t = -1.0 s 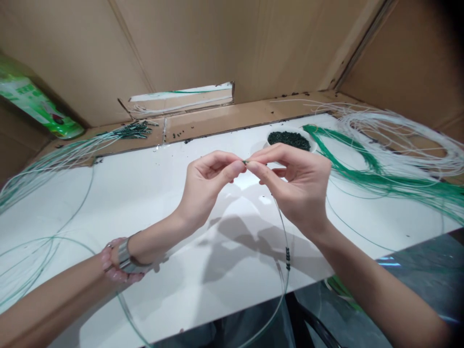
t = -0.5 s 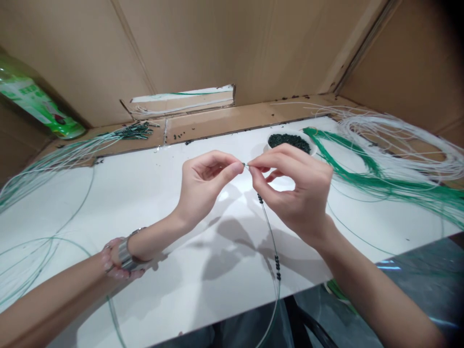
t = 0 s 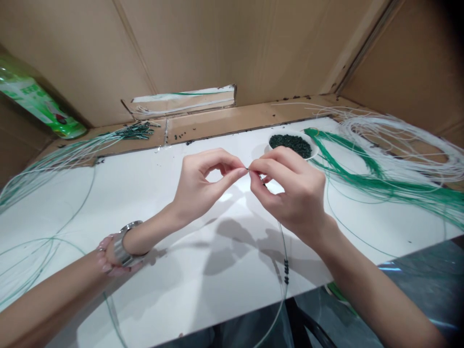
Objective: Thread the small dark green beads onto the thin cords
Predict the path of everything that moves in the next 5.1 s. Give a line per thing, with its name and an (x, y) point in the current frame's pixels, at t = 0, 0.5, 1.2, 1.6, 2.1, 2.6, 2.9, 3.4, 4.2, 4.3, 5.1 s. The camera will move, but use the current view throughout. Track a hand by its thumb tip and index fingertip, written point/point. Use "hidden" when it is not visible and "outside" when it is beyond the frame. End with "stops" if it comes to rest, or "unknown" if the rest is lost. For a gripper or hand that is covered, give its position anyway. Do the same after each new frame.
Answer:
thin cord strung with dark green beads: (286, 271) (286, 274) (278, 285) (274, 270) (301, 243) (310, 244) (317, 240) hidden hidden hidden hidden
left hand: (246, 172)/(244, 175) (242, 169)/(243, 175) (246, 166)/(242, 176) (247, 158)/(240, 165) (279, 160)/(274, 162) (277, 151)/(267, 156) (243, 93)/(238, 97) unknown
right hand: (258, 167)/(251, 180) (253, 172)/(255, 173) (244, 174)/(243, 173) (245, 174)/(242, 172) (293, 128)/(295, 133) (296, 127)/(292, 133) (276, 87)/(274, 100) unknown

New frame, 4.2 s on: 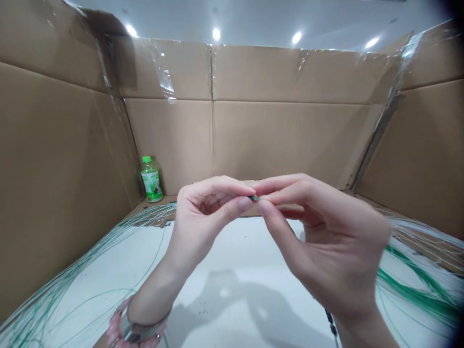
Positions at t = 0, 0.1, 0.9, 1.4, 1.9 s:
thin cord strung with dark green beads: (331, 323) (330, 322) (302, 289) (304, 300) (300, 298)
small dark green bead: (253, 198) (252, 199) (250, 195) (249, 195) (245, 190)
left hand: (253, 199)/(258, 195) (252, 199)/(257, 195) (252, 197)/(250, 194) (253, 196)/(252, 191) (247, 192)/(248, 191)
right hand: (262, 215)/(260, 215) (261, 213)/(259, 213) (257, 204)/(259, 212) (252, 198)/(256, 207) (252, 193)/(257, 201)

